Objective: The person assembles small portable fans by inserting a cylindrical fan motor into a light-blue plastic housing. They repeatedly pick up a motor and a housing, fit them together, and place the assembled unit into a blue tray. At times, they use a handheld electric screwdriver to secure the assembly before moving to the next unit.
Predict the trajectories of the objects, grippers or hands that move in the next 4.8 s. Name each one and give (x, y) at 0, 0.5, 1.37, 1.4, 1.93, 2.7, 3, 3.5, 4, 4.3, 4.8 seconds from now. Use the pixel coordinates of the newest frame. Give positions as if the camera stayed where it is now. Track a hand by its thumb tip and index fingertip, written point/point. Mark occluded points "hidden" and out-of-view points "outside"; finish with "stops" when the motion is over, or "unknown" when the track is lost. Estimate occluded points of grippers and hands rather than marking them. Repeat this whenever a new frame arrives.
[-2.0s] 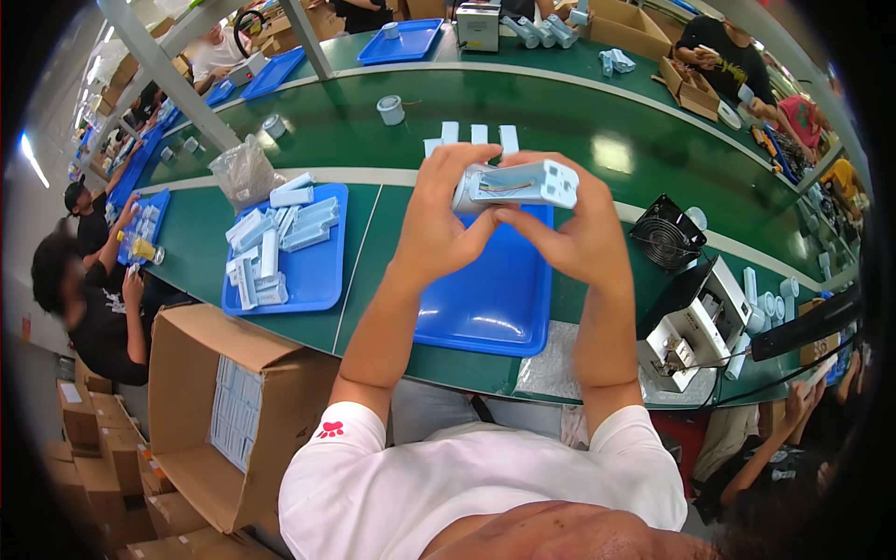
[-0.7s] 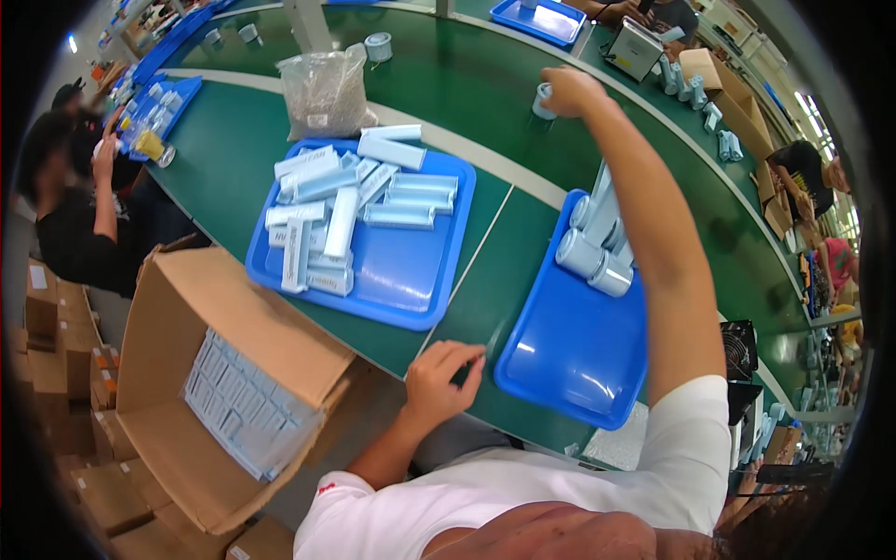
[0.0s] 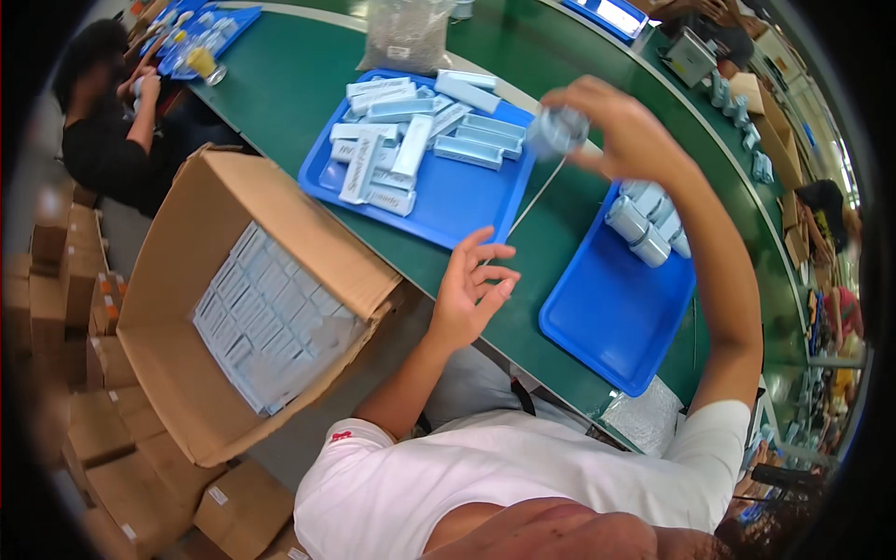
cylindrical fan motor: (556, 133) (483, 312) (690, 256) (714, 259) (778, 306) (778, 312) (776, 309) (768, 300) (764, 293) (762, 298) (767, 302)
light-blue plastic housing: (487, 140) (487, 140) (746, 225) (763, 243) (813, 340) (805, 334) (805, 336) (792, 334) (788, 333) (781, 331) (776, 346)
left hand: (509, 284)/(489, 231) (472, 312)/(477, 278) (679, 247)/(671, 178) (703, 244)/(698, 175) (757, 325)/(777, 270) (761, 321)/(779, 271) (763, 314)/(775, 269) (753, 328)/(777, 262) (748, 316)/(778, 262) (745, 317)/(784, 263) (754, 316)/(790, 271)
right hand: (574, 150)/(548, 106) (475, 165)/(477, 145) (765, 241)/(741, 203) (785, 262)/(765, 220) (807, 359)/(826, 315) (789, 341)/(820, 314) (787, 340)/(819, 314) (772, 336)/(802, 320) (765, 327)/(799, 322) (762, 328)/(792, 319) (750, 330)/(791, 336)

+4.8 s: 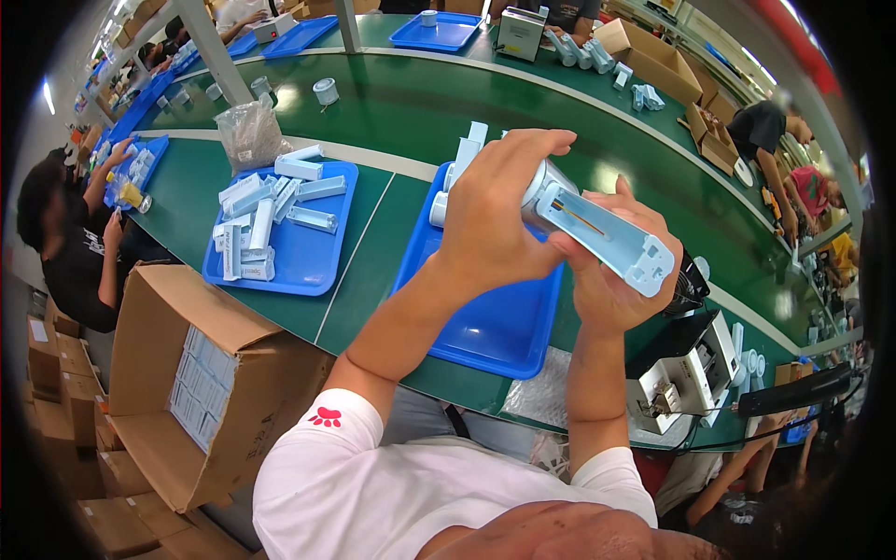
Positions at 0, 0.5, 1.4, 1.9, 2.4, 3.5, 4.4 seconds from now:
cylindrical fan motor: (542, 193) (544, 189) (550, 193) (535, 216) (521, 232) stops
light-blue plastic housing: (603, 237) (602, 239) (599, 242) (550, 166) (537, 174) stops
cylindrical fan motor: (326, 92) (326, 92) (326, 92) (326, 92) (326, 92) (325, 108) (268, 279)
light-blue plastic housing: (311, 218) (311, 218) (311, 218) (311, 218) (311, 218) (311, 218) (333, 199)
left hand: (575, 222)/(569, 141) (577, 210)/(570, 142) (577, 209)/(579, 145) (483, 257)/(460, 188) (329, 273)/(326, 264) (346, 296)/(328, 275) (311, 280)/(261, 241)
right hand: (546, 239)/(619, 210) (540, 244)/(621, 212) (550, 236)/(627, 208) (538, 193)/(551, 158) (526, 152)/(537, 131) (331, 108)/(330, 97) (326, 201)/(343, 176)

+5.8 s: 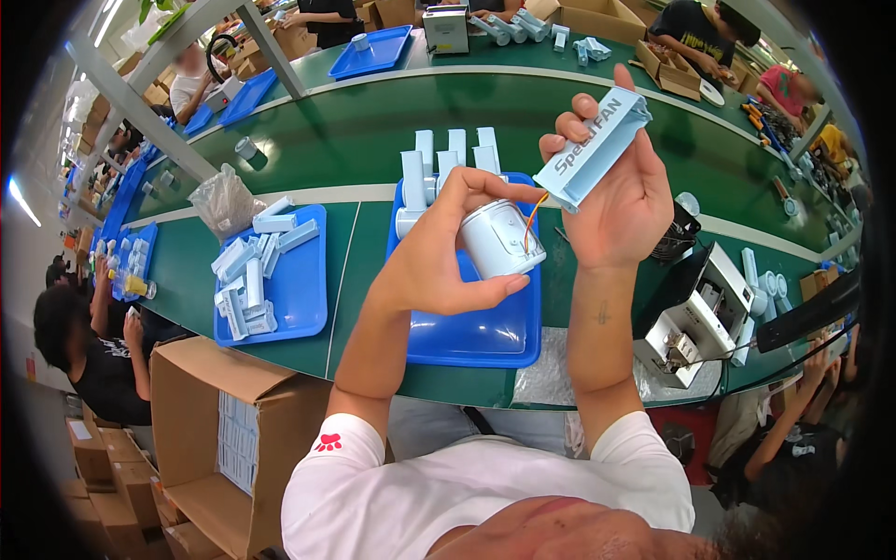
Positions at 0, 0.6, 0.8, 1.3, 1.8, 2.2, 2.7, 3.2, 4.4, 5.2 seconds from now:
cylindrical fan motor: (501, 241) (502, 241) (500, 236) (507, 247) (479, 232) (455, 217) (454, 215) (450, 211) (440, 194) (407, 264)
light-blue plastic housing: (592, 147) (602, 148) (605, 148) (607, 158) (552, 155) (535, 159) (528, 163) (525, 159) (524, 178) (409, 214)
left hand: (518, 281)/(516, 194) (505, 271)/(520, 191) (499, 259)/(513, 180) (514, 262)/(526, 194) (461, 197)/(510, 173) (432, 158)/(483, 148) (433, 155)/(483, 159) (425, 155)/(467, 163) (491, 199)/(456, 137) (374, 311)/(343, 287)
right hand: (649, 138)/(614, 68) (647, 156)/(616, 75) (654, 154)/(627, 82) (660, 172)/(633, 90) (545, 194)/(593, 74) (498, 211)/(531, 105) (492, 225)/(513, 151) (479, 219)/(508, 144) (467, 197)/(535, 147) (413, 244)/(413, 206)

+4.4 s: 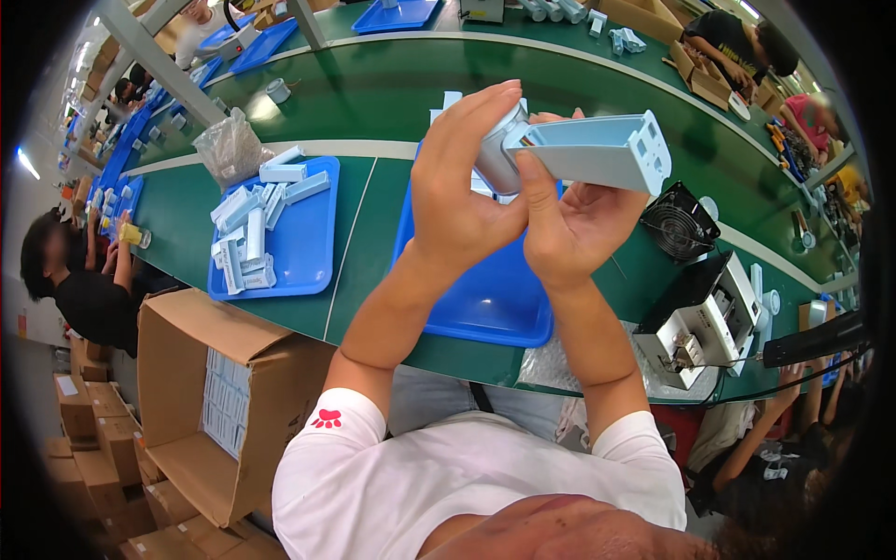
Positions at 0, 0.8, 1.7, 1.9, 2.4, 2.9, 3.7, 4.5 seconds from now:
cylindrical fan motor: (504, 151) (427, 224) (431, 214) stops
light-blue plastic housing: (591, 151) (433, 173) (429, 170) (429, 170) (429, 170) (429, 170) (429, 170) hidden
cylindrical fan motor: (279, 91) (279, 91) (279, 91) (279, 91) (279, 91) (279, 91) (308, 68) (398, 165)
light-blue plastic housing: (307, 186) (307, 186) (303, 198) (326, 182) (609, 176) (598, 187) (597, 198) (565, 95)
left hand: (541, 168)/(519, 95) (385, 270)/(354, 241) (372, 296)/(368, 287) (365, 295)/(362, 287) (355, 134)/(359, 129) (331, 102)/(325, 93) (323, 78)/(297, 71) (505, 158)/(487, 94)
right hand: (518, 161)/(601, 123) (433, 204)/(437, 165) (318, 204)/(317, 195) (335, 198)/(343, 186) (611, 178)/(604, 181) (604, 192)/(595, 198) (606, 206)/(602, 203) (579, 142)/(550, 119)

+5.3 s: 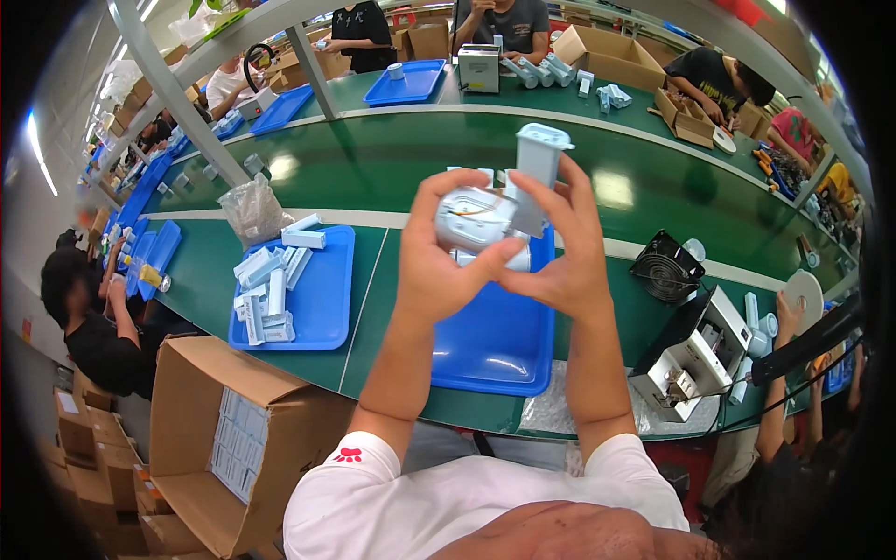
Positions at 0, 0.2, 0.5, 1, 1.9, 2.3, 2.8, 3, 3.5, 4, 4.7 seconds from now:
cylindrical fan motor: (475, 220) (435, 207) (489, 225) (498, 239) (507, 256) (496, 239) (489, 238) (489, 236) (477, 240) (466, 248) (466, 291)
light-blue plastic housing: (536, 175) (607, 194) (633, 217) (600, 200) (552, 204) (557, 203) (559, 216) (561, 218) (546, 228) (514, 214) (470, 245)
left hand: (517, 244)/(476, 176) (485, 213)/(438, 167) (524, 242)/(494, 188) (526, 259)/(516, 223) (524, 266)/(508, 209) (540, 269)/(508, 206) (543, 269)/(517, 199) (537, 261)/(518, 195) (530, 246)/(510, 194) (511, 269)/(489, 197) (370, 314)/(359, 302)
right hand: (488, 257)/(516, 186) (568, 212)/(609, 192) (638, 211)/(655, 151) (597, 216)/(595, 169) (534, 248)/(515, 233) (539, 232)/(591, 155) (545, 239)/(590, 169) (543, 247)/(594, 184) (522, 257)/(581, 200) (511, 241)/(532, 183) (474, 251)/(462, 211)

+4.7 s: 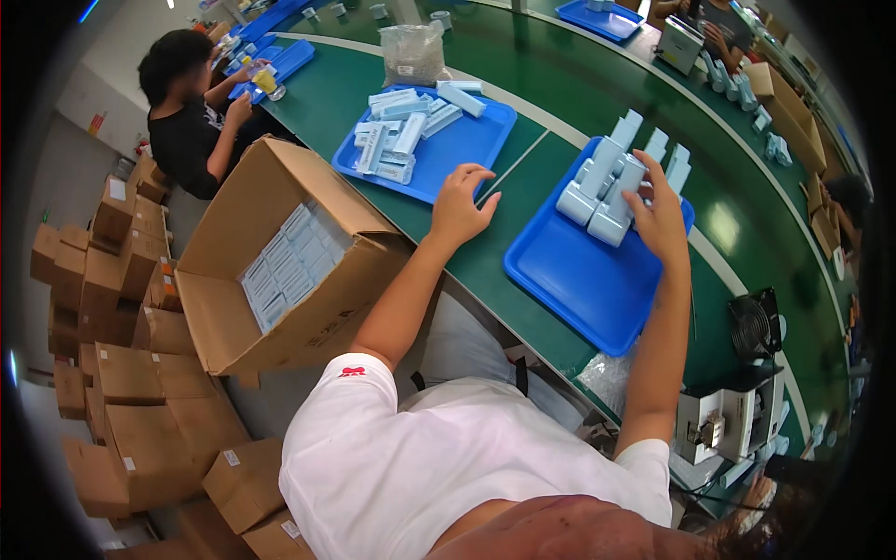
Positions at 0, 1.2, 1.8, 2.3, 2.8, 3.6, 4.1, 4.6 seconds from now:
cylindrical fan motor: (608, 225) (607, 229) (643, 384) (641, 386) (640, 391) (639, 382) (637, 385) (637, 392)
light-blue plastic housing: (626, 188) (631, 192) (682, 372) (677, 394) (678, 403) (678, 384) (674, 390) (675, 403)
black electric screwdriver: hidden (787, 493) (787, 452) (771, 454) (767, 424) (771, 473) (776, 463) (764, 433)
left hand: (496, 197)/(491, 181) (617, 249)/(613, 188) (647, 395)/(672, 365) (649, 401)/(662, 381) (650, 406)/(663, 386) (649, 397)/(663, 374) (647, 401)/(661, 380) (646, 406)/(661, 385)

